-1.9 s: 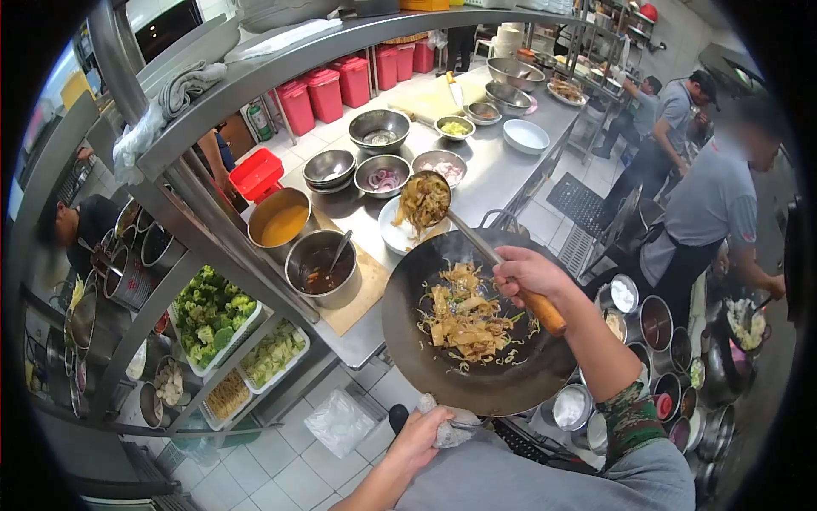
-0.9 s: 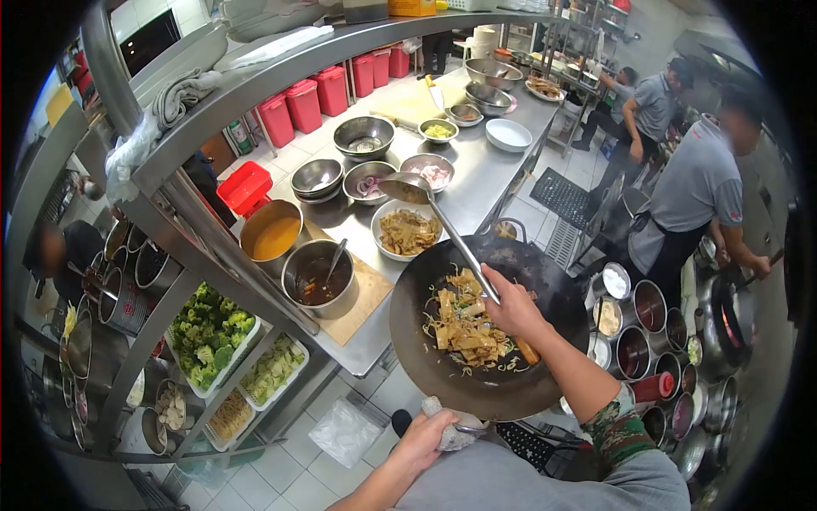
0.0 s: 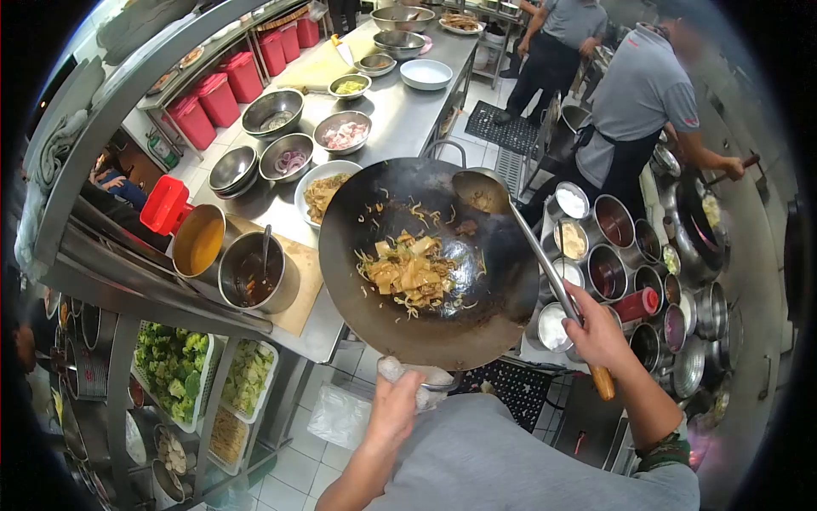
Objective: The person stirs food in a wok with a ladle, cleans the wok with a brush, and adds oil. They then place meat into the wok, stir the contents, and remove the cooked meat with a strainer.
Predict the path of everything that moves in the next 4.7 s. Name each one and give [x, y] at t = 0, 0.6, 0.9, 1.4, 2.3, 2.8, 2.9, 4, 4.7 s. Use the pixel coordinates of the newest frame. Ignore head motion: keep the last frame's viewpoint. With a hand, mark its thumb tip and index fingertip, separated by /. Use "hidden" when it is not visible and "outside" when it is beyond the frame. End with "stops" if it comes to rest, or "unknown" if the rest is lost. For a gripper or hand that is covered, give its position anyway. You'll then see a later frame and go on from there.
metal ladle with wooden handle: [536, 255] [473, 311] [505, 294] [469, 306] [404, 222] [379, 207] [380, 202] [477, 290] [450, 237]
grey cloth: [419, 381] [411, 367] [413, 365] [422, 351] [409, 379] [411, 381] [408, 381] [397, 339] [389, 321]
left hand: [422, 375]/[422, 356] [409, 354]/[411, 336] [410, 355]/[412, 334] [424, 341]/[419, 326] [413, 362]/[420, 353] [419, 364]/[426, 353] [414, 364]/[421, 352] [402, 333]/[406, 318] [399, 316]/[406, 298]
right hand: [569, 326]/[567, 288] [514, 374]/[499, 354] [546, 350]/[534, 327] [536, 355]/[511, 338] [442, 267]/[428, 245] [425, 256]/[418, 219] [427, 259]/[418, 222] [524, 356]/[509, 332] [518, 313]/[491, 286]

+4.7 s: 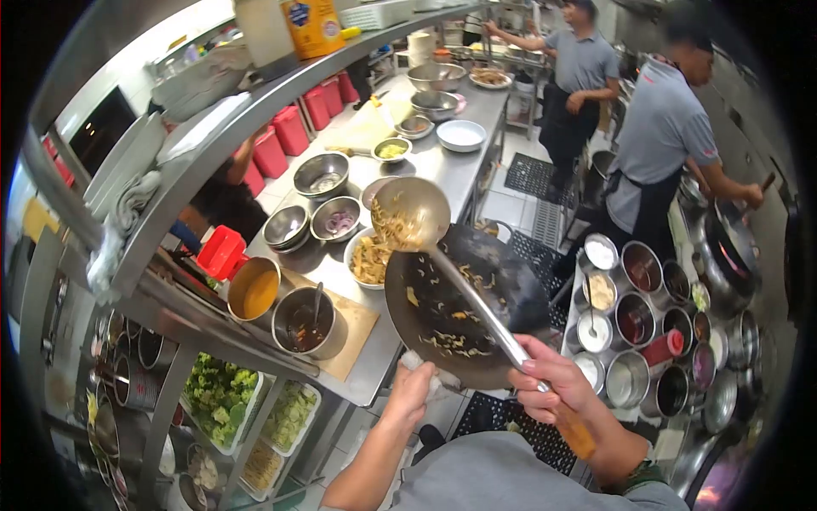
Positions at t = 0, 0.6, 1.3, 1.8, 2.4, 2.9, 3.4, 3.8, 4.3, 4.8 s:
black wok: [467, 307] [474, 316] [459, 320] [681, 389] [707, 497] [717, 481] [715, 483] stops
metal ladle with wooden handle: [475, 301] [422, 276] [487, 287] [746, 438] hidden hidden hidden hidden hidden hidden
grey cloth: [424, 370] [444, 406] [427, 436] [612, 491] outside [700, 485] [665, 445] stops
left hand: [434, 367]/[441, 351] [445, 400]/[447, 389] [430, 432]/[430, 412] [626, 494]/[642, 475] unknown
right hand: [530, 364]/[509, 342] [460, 337]/[453, 301] [531, 365]/[516, 334] outside/[701, 490] unknown

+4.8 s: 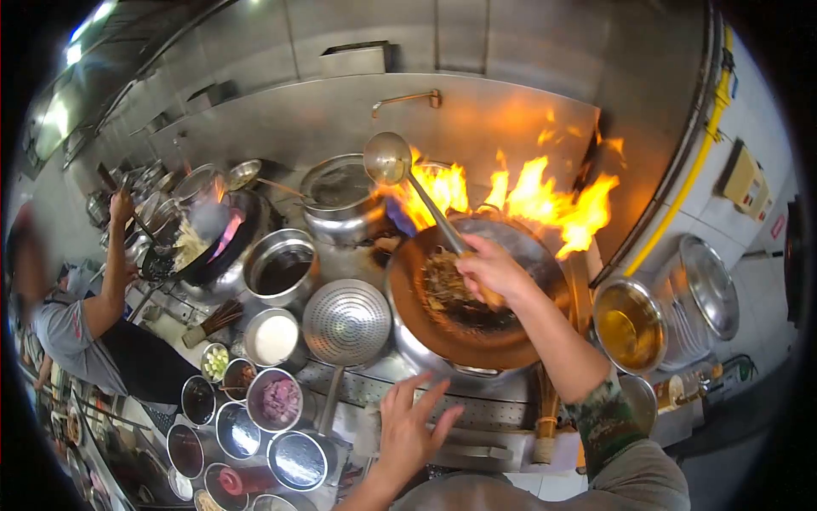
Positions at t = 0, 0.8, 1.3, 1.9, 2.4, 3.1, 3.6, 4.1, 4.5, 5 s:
metal ladle with wooden handle: [437, 215] [413, 209] [488, 321] [445, 326] [429, 311] [411, 310] [483, 314] [611, 345] [614, 334] [625, 326]
bamboo wok brush: [546, 419] [546, 419] [552, 396] [577, 329] [496, 301] [538, 288] [598, 262] [658, 304] [597, 253] [507, 278]
left hand: [456, 410]/[446, 387] [402, 381]/[397, 362] [504, 327]/[507, 322] [405, 366]/[399, 371] [401, 327]/[387, 316] [356, 363]/[348, 352] [460, 394]/[459, 395] [615, 386]/[607, 383] [625, 387]/[617, 383] [486, 434]/[483, 407]
right hand: [459, 266]/[455, 244] [435, 215]/[432, 222] [531, 440]/[549, 419] [587, 394]/[606, 358] [520, 331]/[518, 322] [570, 309]/[567, 298] [627, 305]/[622, 289] [689, 353]/[694, 326] [619, 285]/[623, 278] [546, 287]/[538, 280]

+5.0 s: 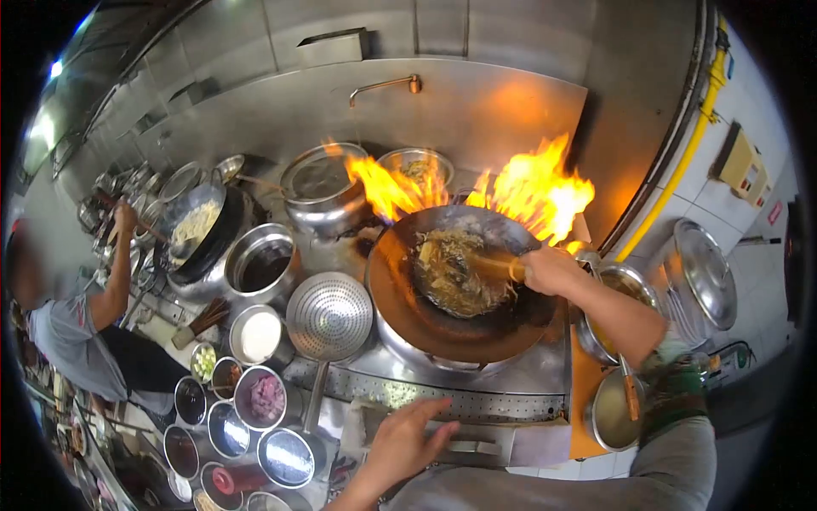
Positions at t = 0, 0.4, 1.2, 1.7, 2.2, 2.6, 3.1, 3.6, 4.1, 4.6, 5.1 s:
grey cloth: [366, 424] [366, 424] [364, 426] [359, 422] [364, 419] [364, 422] [440, 372] [438, 370] [443, 370] [446, 368] [432, 395]
bamboo wok brush: [492, 266] [471, 256] [478, 277] [447, 290] [493, 306] [512, 288] [500, 265] [459, 242] [470, 267] [446, 259] [580, 258]
left hand: [465, 433]/[462, 405] [487, 384]/[480, 355] [371, 459]/[357, 445] [368, 434]/[346, 419] [371, 426]/[356, 416] [369, 432]/[362, 420] [428, 341]/[454, 354] [450, 353]/[456, 354] [454, 352]/[458, 353] [451, 352]/[460, 353] [439, 379]/[449, 368]
right hand: [531, 276]/[523, 267] [508, 279]/[499, 262] [518, 300]/[506, 275] [468, 318]/[466, 309] [530, 320]/[521, 308] [552, 300]/[543, 294] [531, 281]/[526, 269] [477, 272]/[479, 258] [496, 277]/[497, 268] [474, 285]/[468, 273] [614, 313]/[620, 273]

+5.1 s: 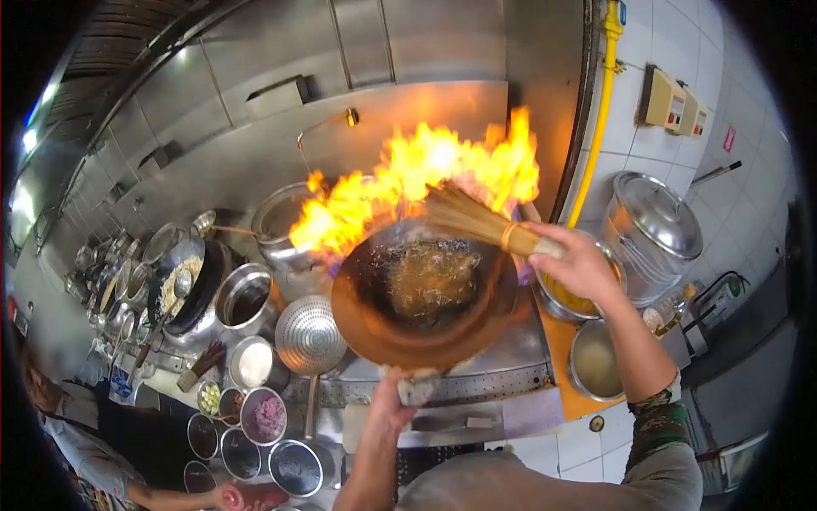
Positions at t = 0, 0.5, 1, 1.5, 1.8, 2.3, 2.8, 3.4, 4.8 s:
black wok: [424, 294] [342, 250] [284, 200] [297, 157] [305, 188] [415, 255] [408, 289] [420, 276] [422, 276]
grey cloth: [415, 386] [325, 322] [281, 237] [304, 162] [284, 220] [353, 312] [374, 366] [418, 355] [357, 421]
bamboo wok brush: [492, 225] [537, 328] [532, 365] [536, 362] [527, 351] [504, 241] [509, 264] [428, 212] [402, 290]
left hand: [407, 362]/[416, 352] [318, 301]/[331, 303] [274, 225]/[273, 226] [308, 166]/[292, 170] [278, 202]/[280, 203] [353, 306]/[358, 291] [373, 365]/[368, 347] [416, 345]/[407, 336] [363, 415]/[331, 411]
right hand: [536, 262]/[534, 228] [569, 371]/[574, 351] [553, 413]/[561, 394] [551, 410]/[558, 397] [544, 409]/[554, 390] [520, 290]/[528, 270] [535, 291]/[526, 271] [440, 250]/[445, 228] [442, 309]/[435, 291]

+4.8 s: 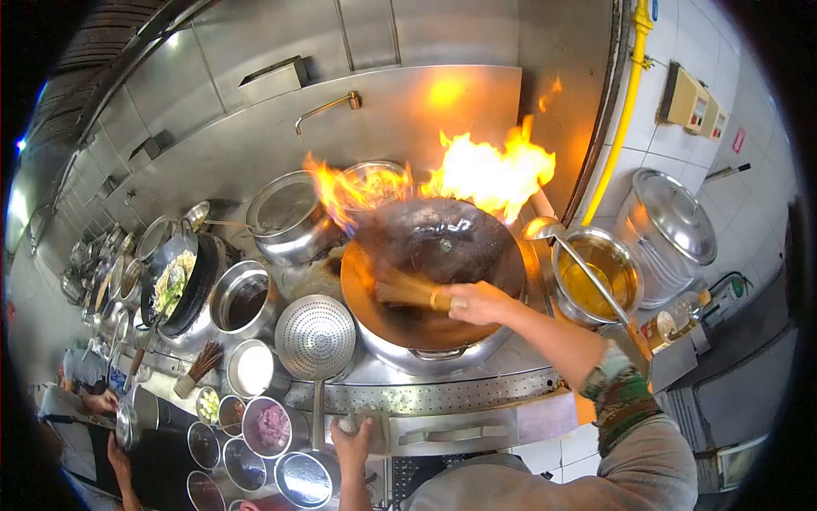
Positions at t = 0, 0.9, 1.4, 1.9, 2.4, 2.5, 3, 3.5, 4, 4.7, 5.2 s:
black wok: [433, 275] [433, 275] [433, 275] [432, 274] [436, 279] [439, 296] [451, 303] [447, 288] [427, 284] [362, 312] [362, 312]
metal ladle with wooden handle: [594, 281] [594, 281] [594, 281] [594, 281] [594, 281] [594, 281] [594, 281] [597, 280] [442, 255] [250, 318] [275, 294]
bamboo wok brush: [415, 293] [402, 259] [404, 253] [442, 283] [558, 254] [570, 342] [538, 388] stops
left hand: [372, 423]/[337, 418] [372, 429]/[351, 420] [370, 423]/[329, 406] [474, 353]/[467, 349] [466, 362]/[456, 365] [467, 381]/[457, 385] [484, 377]/[472, 379] [477, 387]/[467, 390] [469, 358]/[459, 356] [359, 474]/[329, 451] [260, 429]/[258, 427]
right hand: [458, 314]/[450, 292] [426, 291]/[427, 267] [434, 281]/[430, 254] [479, 301]/[468, 284] [583, 320]/[592, 291] [577, 404]/[590, 376] [571, 385]/[581, 358] [634, 328]/[638, 311] [490, 329]/[478, 280] [253, 330]/[255, 335] [279, 289]/[281, 298]

